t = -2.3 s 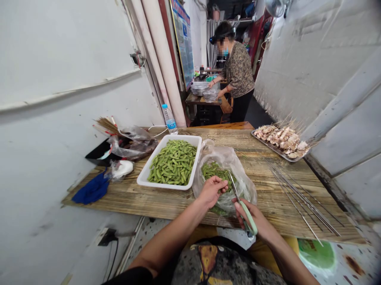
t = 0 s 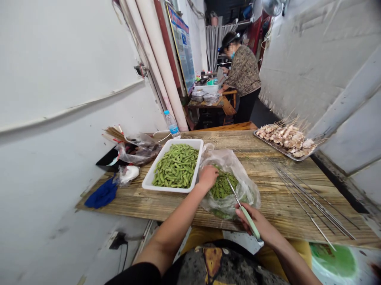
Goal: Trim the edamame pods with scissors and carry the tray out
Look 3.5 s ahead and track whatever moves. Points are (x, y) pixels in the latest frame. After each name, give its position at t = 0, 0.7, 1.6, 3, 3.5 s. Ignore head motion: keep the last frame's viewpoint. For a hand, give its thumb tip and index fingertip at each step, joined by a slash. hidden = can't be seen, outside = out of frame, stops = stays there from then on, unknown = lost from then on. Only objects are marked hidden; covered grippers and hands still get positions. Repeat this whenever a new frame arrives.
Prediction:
left hand: (220, 175)/(219, 175) (230, 188)/(229, 191) (228, 185)/(225, 186) (229, 189)/(230, 190) (228, 186)/(225, 187)
right hand: (235, 209)/(234, 209) (234, 211)/(233, 207) (236, 205)/(242, 215) (237, 209)/(236, 211) (236, 208)/(239, 213)

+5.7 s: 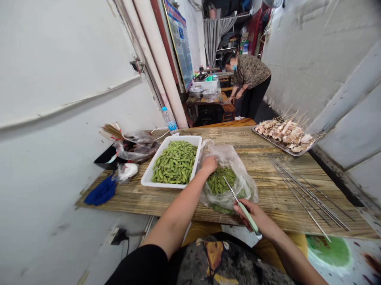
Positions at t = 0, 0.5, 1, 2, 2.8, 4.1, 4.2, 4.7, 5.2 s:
small handful of edamame pods: hidden (216, 172) (222, 178) (219, 179) (225, 183) hidden hidden (219, 174) (223, 185)
left hand: (215, 163)/(217, 164) (217, 174)/(220, 173) (223, 176)/(223, 174) (222, 171)/(221, 175) (228, 178)/(227, 178) (214, 181)/(216, 181) (215, 181)/(217, 181) (220, 171)/(221, 170) (228, 179)/(227, 183)
right hand: (233, 205)/(234, 208) (234, 203)/(237, 206) (232, 203)/(231, 202) (232, 203)/(231, 200) (233, 203)/(231, 199) (234, 204)/(233, 205) (234, 205)/(233, 205) (233, 203)/(232, 204) (234, 203)/(233, 197)

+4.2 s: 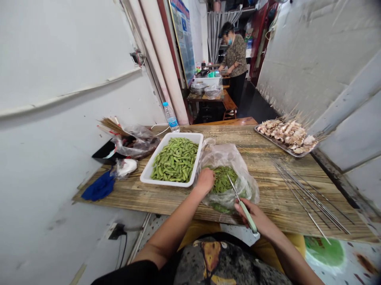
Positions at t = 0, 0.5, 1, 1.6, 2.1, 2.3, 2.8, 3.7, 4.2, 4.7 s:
small handful of edamame pods: hidden (220, 173) (224, 184) (219, 183) (224, 186) (223, 186) (216, 180) (223, 187) (221, 183) (219, 180)
left hand: (215, 179)/(217, 180) (221, 170)/(222, 169) (229, 178)/(228, 182) (226, 178)/(225, 183) (229, 183)/(225, 183) (228, 183)/(226, 183) (221, 180)/(224, 177) (229, 182)/(226, 188) (227, 177)/(224, 180) (230, 178)/(223, 182)
right hand: (235, 205)/(233, 204) (233, 203)/(232, 203) (234, 203)/(233, 196) (236, 204)/(234, 200) (235, 203)/(234, 205) (234, 202)/(236, 207) (238, 203)/(237, 202) (234, 206)/(234, 210) stops

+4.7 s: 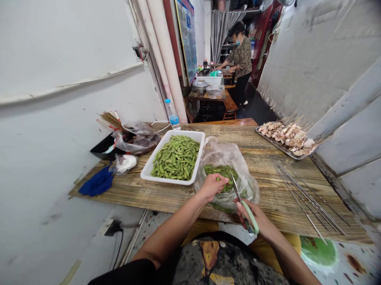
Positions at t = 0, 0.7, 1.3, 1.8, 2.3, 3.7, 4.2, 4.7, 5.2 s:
small handful of edamame pods: (220, 179) (215, 182) hidden hidden (224, 181) (225, 184) (226, 186) (228, 187) (216, 167)
left hand: (231, 178)/(224, 181) (219, 170)/(217, 172) (221, 180)/(220, 182) (219, 169)/(221, 171) (227, 179)/(226, 180) (229, 182)/(228, 184) (229, 181)/(226, 181) (233, 182)/(228, 181) (217, 168)/(217, 169)

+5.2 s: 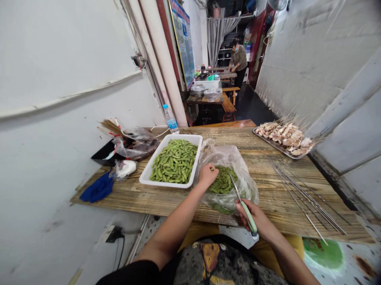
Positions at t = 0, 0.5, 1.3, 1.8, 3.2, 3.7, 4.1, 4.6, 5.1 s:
small handful of edamame pods: (214, 169) (219, 172) (222, 182) (221, 181) (224, 182) hidden hidden hidden hidden
left hand: (216, 170)/(216, 171) (221, 173)/(221, 173) (227, 185)/(226, 187) (226, 185)/(226, 187) (234, 180)/(229, 185) (184, 156)/(183, 149) (212, 172)/(212, 172) (207, 175)/(211, 169) (218, 185)/(226, 180)
right hand: (236, 204)/(235, 205) (238, 204)/(237, 207) (236, 205)/(238, 195) (236, 209)/(237, 199) (234, 202)/(235, 205) (233, 205)/(233, 209) (232, 207)/(231, 207) (231, 203)/(233, 209) (235, 201)/(238, 209)

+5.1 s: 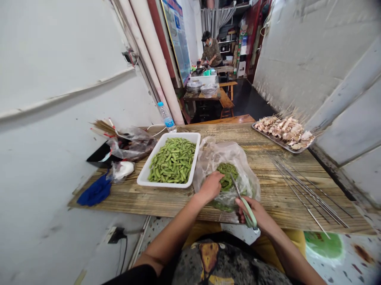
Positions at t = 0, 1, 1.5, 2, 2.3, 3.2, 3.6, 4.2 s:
green edamame pod: hidden (226, 183) (222, 179) (223, 181) (214, 173) (225, 183) (225, 182) (221, 177)
left hand: (219, 183)/(226, 177) (230, 182)/(228, 180) (227, 175)/(218, 177) (228, 177)/(217, 180) (216, 171)/(214, 170) (228, 182)/(231, 183) (227, 180)/(229, 180) (227, 174)/(221, 175)

